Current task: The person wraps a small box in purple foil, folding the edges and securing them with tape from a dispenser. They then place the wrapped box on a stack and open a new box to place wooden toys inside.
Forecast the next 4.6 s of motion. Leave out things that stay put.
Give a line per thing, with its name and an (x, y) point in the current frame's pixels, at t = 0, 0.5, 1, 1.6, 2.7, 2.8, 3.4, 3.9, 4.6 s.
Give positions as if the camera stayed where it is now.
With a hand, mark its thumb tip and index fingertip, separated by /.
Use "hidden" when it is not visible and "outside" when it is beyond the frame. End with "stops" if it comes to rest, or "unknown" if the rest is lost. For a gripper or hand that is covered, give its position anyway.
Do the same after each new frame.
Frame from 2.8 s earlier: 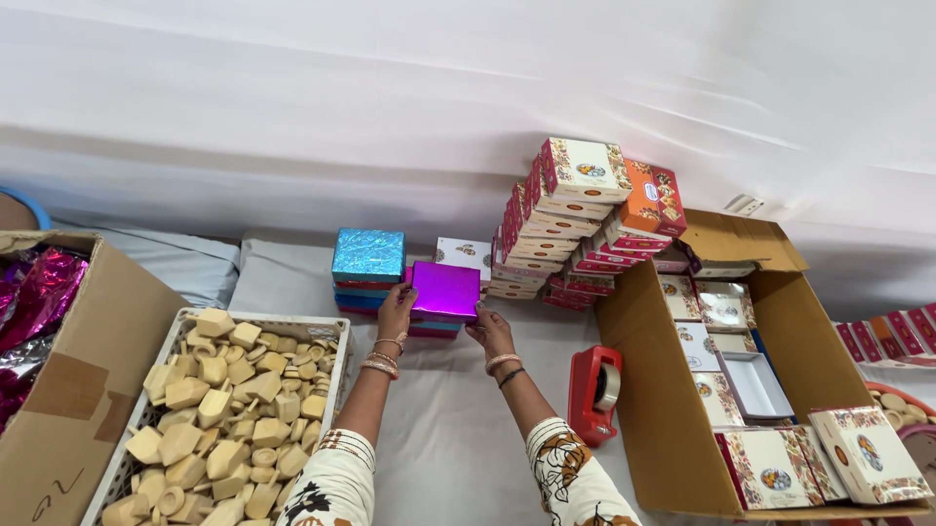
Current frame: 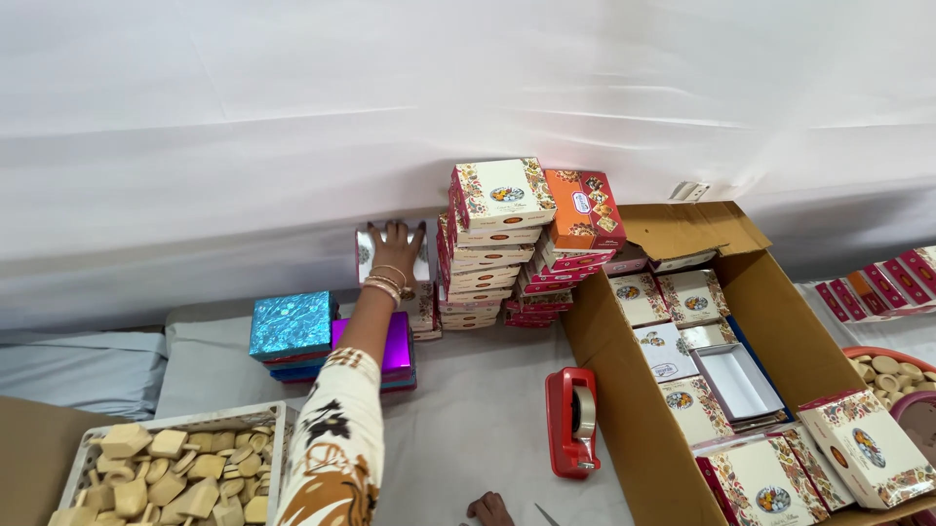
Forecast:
white printed box lid: (392, 256) (423, 446) (446, 481) (379, 495) (372, 495) stops
small white box base: hidden hidden hidden (447, 482) (447, 453) stops
wooden spinning top: hidden hidden hidden hidden (224, 516) (248, 513) (440, 473) (446, 432) (443, 429)
left hand: (412, 295)/(421, 229) (444, 485)/(442, 396) (477, 518)/(454, 437) (349, 472)/(373, 465) outside/(216, 509) (265, 525)/(250, 497) (430, 491)/(421, 456) (430, 510)/(439, 482) (418, 502)/(431, 473)

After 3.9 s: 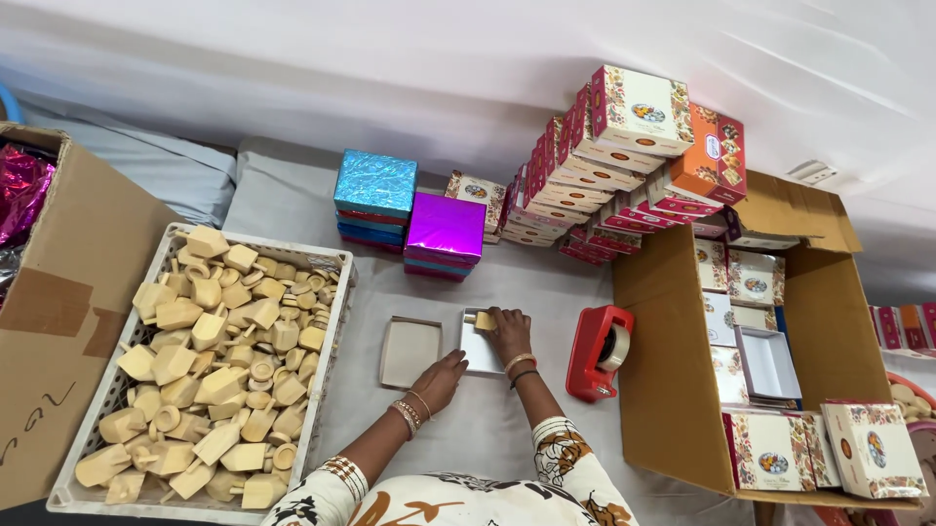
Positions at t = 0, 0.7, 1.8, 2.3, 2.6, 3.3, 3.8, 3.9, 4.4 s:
wooden spinning top: hidden hidden (308, 326) (432, 339) (492, 353) (489, 359) (489, 357) (488, 357) (476, 354)
left hand: (454, 381)/(467, 361) (448, 370)/(465, 350) (313, 336)/(301, 316) (425, 355)/(428, 323) (478, 362)/(488, 342) (477, 368)/(484, 345) (473, 360)/(482, 343) (473, 360)/(483, 339) (308, 340)/(312, 336)
right hand: (485, 331)/(489, 311) (485, 329)/(490, 310) (512, 377)/(515, 374) (507, 382)/(506, 371) (510, 376)/(504, 370) (498, 379)/(508, 364) (497, 378)/(510, 363) (496, 378)/(511, 362) (500, 375)/(515, 356)

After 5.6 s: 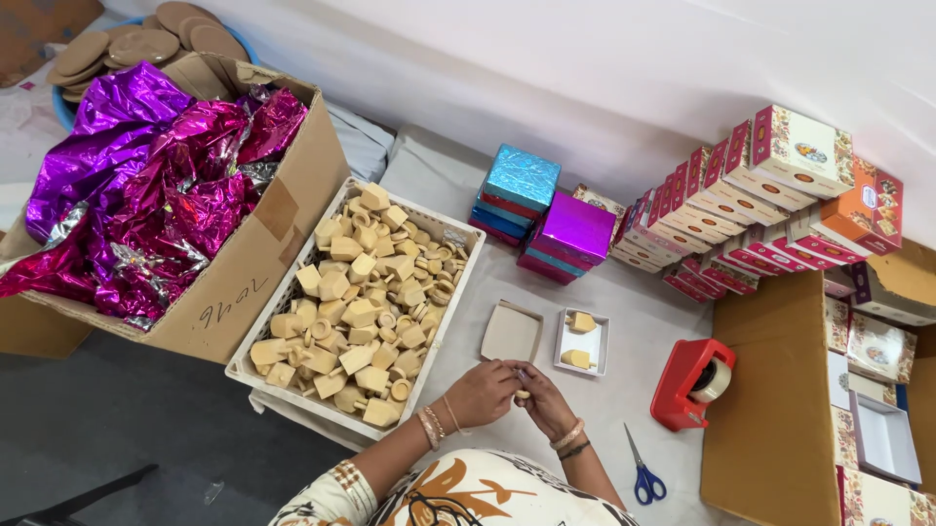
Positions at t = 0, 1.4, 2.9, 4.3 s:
small round wooden toy: (522, 394) (542, 385) (560, 391) (583, 414)
left hand: (506, 395)/(513, 386) (369, 213)/(365, 210) (386, 236)/(376, 226) (377, 228)/(375, 218)
right hand: (521, 374)/(507, 366) (543, 389)/(538, 370) (553, 403)/(560, 375) (575, 427)/(582, 399)

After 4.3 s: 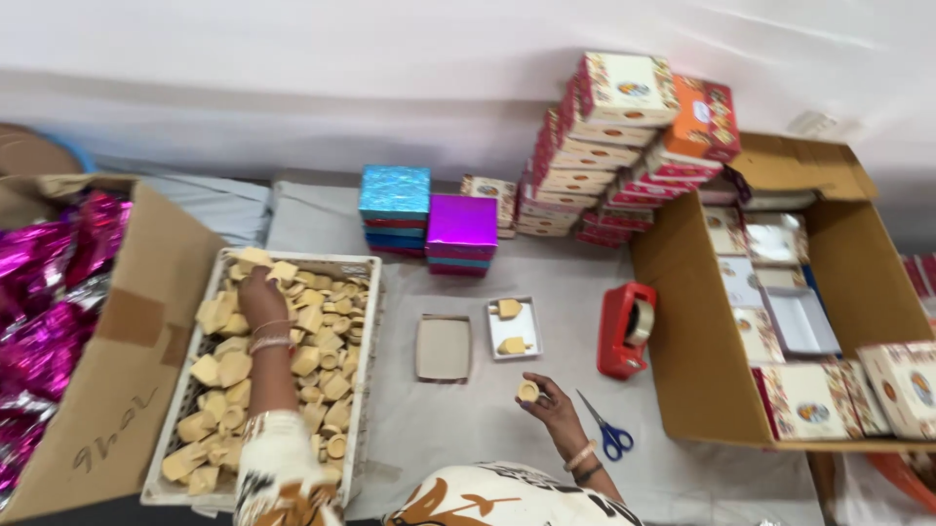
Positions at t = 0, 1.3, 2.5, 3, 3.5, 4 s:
small round wooden toy: (528, 390) (522, 381) (523, 315) (515, 330) stops
left hand: (275, 279)/(270, 269) (515, 398)/(524, 366) (519, 335)/(518, 301) (506, 337)/(503, 318) (508, 344)/(509, 324) (508, 344)/(507, 325)
right hand: (523, 405)/(524, 376) (519, 386)/(516, 368) (518, 325)/(523, 316) (516, 330)/(521, 322) (518, 331)/(526, 313) (529, 323)/(530, 315)

